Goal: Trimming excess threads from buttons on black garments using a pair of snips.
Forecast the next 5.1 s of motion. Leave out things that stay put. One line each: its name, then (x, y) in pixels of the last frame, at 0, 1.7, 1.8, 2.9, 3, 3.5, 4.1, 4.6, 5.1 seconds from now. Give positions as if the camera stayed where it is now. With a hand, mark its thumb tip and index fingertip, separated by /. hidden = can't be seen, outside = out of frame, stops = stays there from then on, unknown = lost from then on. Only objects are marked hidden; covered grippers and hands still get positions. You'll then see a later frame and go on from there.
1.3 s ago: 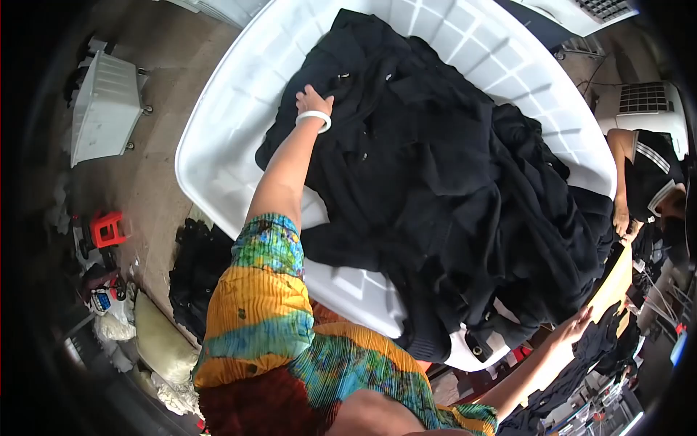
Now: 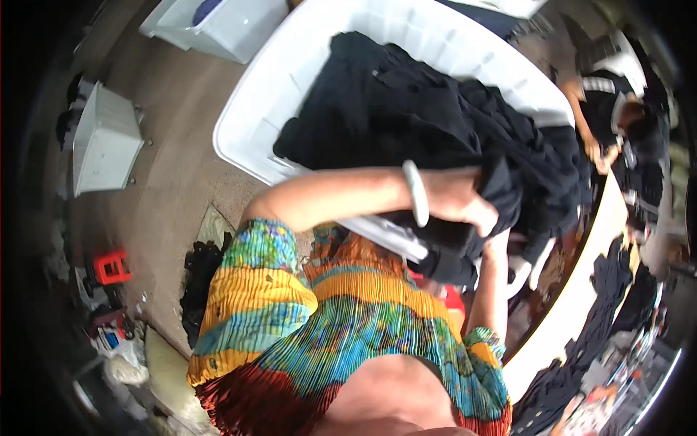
black buttoned cardigan: (457, 185) (526, 217) (528, 213) (560, 269) (561, 268) (582, 281) (570, 288) (565, 291) (562, 283)
metal thread snips: hidden (530, 268) (530, 263) (547, 327) (545, 328) (583, 343) (553, 336) (541, 331) (537, 325)
left hand: (489, 231)/(487, 226) (543, 243)/(542, 242) (542, 236)/(543, 236) (557, 276)/(559, 288) (555, 279)/(557, 290) (571, 295)/(578, 293) (557, 309)/(562, 296) (543, 325)/(551, 312) (537, 319)/(548, 307)
right hand: (472, 204)/(481, 180) (529, 252)/(542, 251) (525, 247)/(539, 244) (542, 303)/(557, 296) (542, 303)/(555, 299) (582, 323)/(589, 318) (547, 339)/(555, 327) (534, 331)/(549, 326) (528, 326)/(545, 319)

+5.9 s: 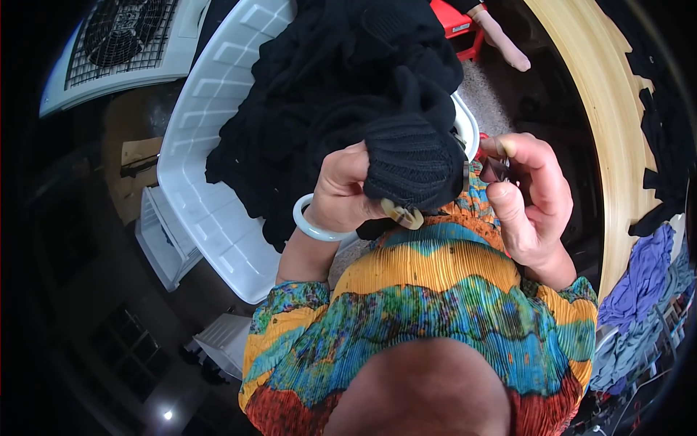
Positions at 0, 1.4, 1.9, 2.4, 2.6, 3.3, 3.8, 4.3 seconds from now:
black buttoned cardigan: (392, 136) (383, 107) (394, 100) (398, 122) (397, 122) (407, 134) (399, 136) (402, 137)
metal thread snips: (498, 168) (472, 57) (482, 154) (500, 152) (498, 185) (474, 192) (468, 209) (454, 202)
left hand: (395, 225)/(414, 192) (364, 118)/(402, 106) (376, 115)/(418, 109) (400, 151)/(419, 130) (382, 143)/(406, 116) (406, 189)/(427, 154) (383, 216)/(383, 135) (392, 232)/(399, 151)
right hand: (477, 188)/(486, 153) (433, 65)/(429, 48) (440, 148)/(443, 112) (461, 134)/(462, 124) (448, 176)/(451, 136) (464, 167)/(458, 158) (456, 231)/(463, 189) (443, 223)/(451, 192)

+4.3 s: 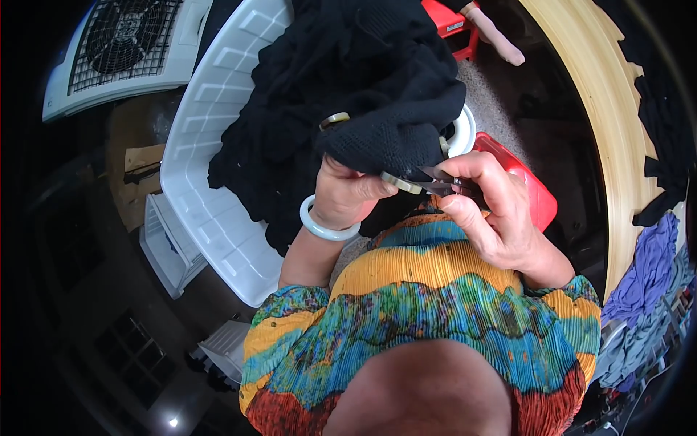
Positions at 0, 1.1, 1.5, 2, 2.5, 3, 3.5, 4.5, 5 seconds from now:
black buttoned cardigan: (392, 120) (386, 118) (388, 107) (391, 92) (399, 101) (386, 108) (383, 123) stops
metal thread snips: (449, 184) (454, 135) (430, 120) (502, 113) (483, 159) (456, 165) (436, 199) (420, 187) (454, 135)
left hand: (387, 216)/(390, 134) (331, 125)/(375, 97) (308, 79)/(337, 62) (331, 99)/(391, 96) (383, 136)/(404, 118) (374, 145)/(390, 129) (350, 170)/(363, 130) (363, 187)/(367, 149) (344, 170)/(369, 134)
right hand: (439, 206)/(446, 174) (430, 149)/(430, 104) (411, 138)/(396, 114) (450, 140)/(447, 106) (433, 151)/(437, 108) (447, 147)/(429, 134) (420, 221)/(429, 180) (403, 205)/(414, 174) (431, 159)/(439, 133)

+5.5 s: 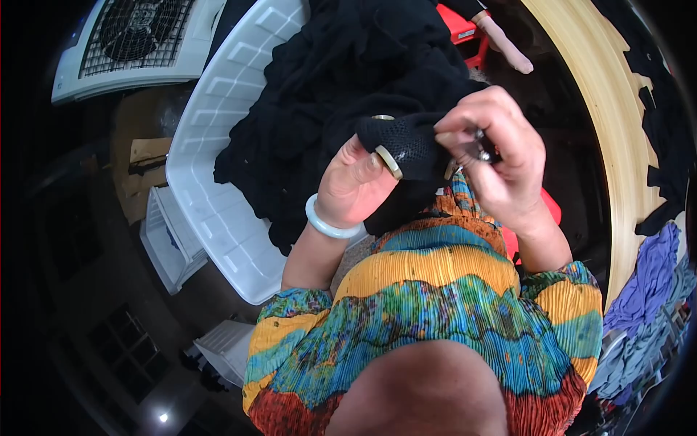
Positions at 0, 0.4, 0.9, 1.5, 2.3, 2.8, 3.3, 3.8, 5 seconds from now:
black buttoned cardigan: (403, 120) (397, 116) (391, 120) (403, 118) (395, 120) (394, 133) (401, 136) (389, 131) (402, 125)
metal thread snips: (477, 147) (461, 173) (427, 182) (427, 176) (418, 163) (467, 150) (521, 98) (453, 136) (467, 146)
left hand: (379, 158)/(392, 118) (346, 152)/(384, 112) (365, 173)/(364, 128) (374, 180)/(381, 142) (346, 170)/(381, 133) (334, 137)/(388, 105) (347, 143)/(392, 112) (315, 113)/(358, 89) (376, 130)/(405, 132)
right hand: (457, 138)/(451, 125) (441, 195)/(455, 138) (416, 199)/(423, 167) (418, 190)/(427, 160) (420, 171)/(427, 147) (438, 163)/(447, 109) (481, 81)/(480, 75) (430, 163)/(410, 118) (431, 162)/(421, 111)

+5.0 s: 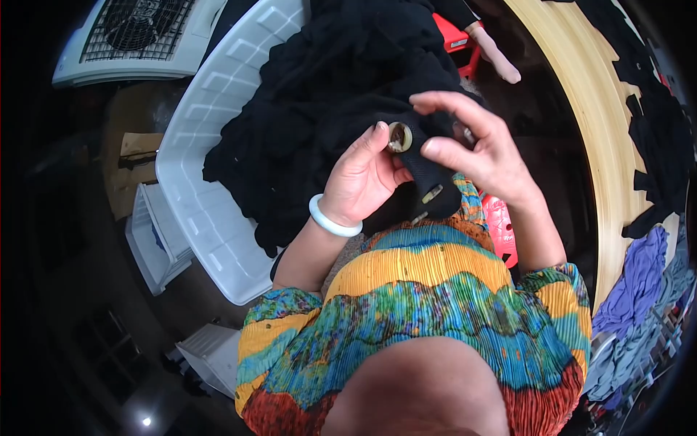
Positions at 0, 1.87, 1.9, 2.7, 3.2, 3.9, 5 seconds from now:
black buttoned cardigan: (403, 114) (398, 115) (398, 115) (399, 117) (395, 120) (383, 130) (414, 128)
metal thread snips: (466, 133) (427, 177) (427, 177) (433, 156) (443, 158) (446, 155) (437, 152)
left hand: (378, 118)/(405, 121) (372, 180)/(366, 132) (373, 179)/(366, 131) (370, 170)/(371, 133) (367, 164)/(385, 122) (328, 137)/(358, 105) (378, 130)/(402, 132)
right hand: (431, 147)/(423, 100) (420, 194)/(424, 175) (419, 194)/(424, 175) (424, 166)/(427, 155) (420, 178)/(422, 125) (425, 170)/(423, 138) (430, 171)/(437, 141)

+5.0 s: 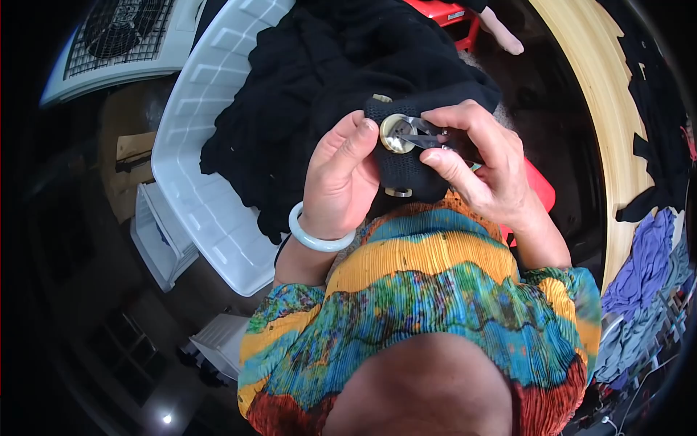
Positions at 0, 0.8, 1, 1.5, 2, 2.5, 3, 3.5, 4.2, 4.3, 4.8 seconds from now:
black buttoned cardigan: (405, 109) (407, 120) (398, 111) (400, 110) (411, 90) (410, 98) (410, 105) (415, 108) (421, 107) (418, 109) (398, 118)
metal thread snips: (433, 135) (457, 144) (441, 148) (463, 110) (434, 152) (456, 133) (455, 133) (433, 136) (455, 130) (453, 147) (427, 176)
left hand: (364, 115)/(392, 115) (343, 102)/(372, 91) (330, 80)/(357, 70) (362, 129)/(386, 110) (371, 129)/(399, 112) (390, 136)/(407, 122) (381, 135)/(386, 124) (389, 139)/(387, 137) (374, 126)/(397, 111) (366, 124)/(394, 108) (361, 171)/(365, 124)
right hand: (427, 157)/(433, 122) (433, 164)/(436, 112) (416, 162)/(414, 126) (431, 131)/(429, 96) (415, 164)/(405, 120) (452, 132)/(440, 114) (448, 149)/(459, 117) (442, 150)/(447, 129) (453, 150)/(459, 121) (448, 165)/(455, 135) (422, 197)/(425, 165)

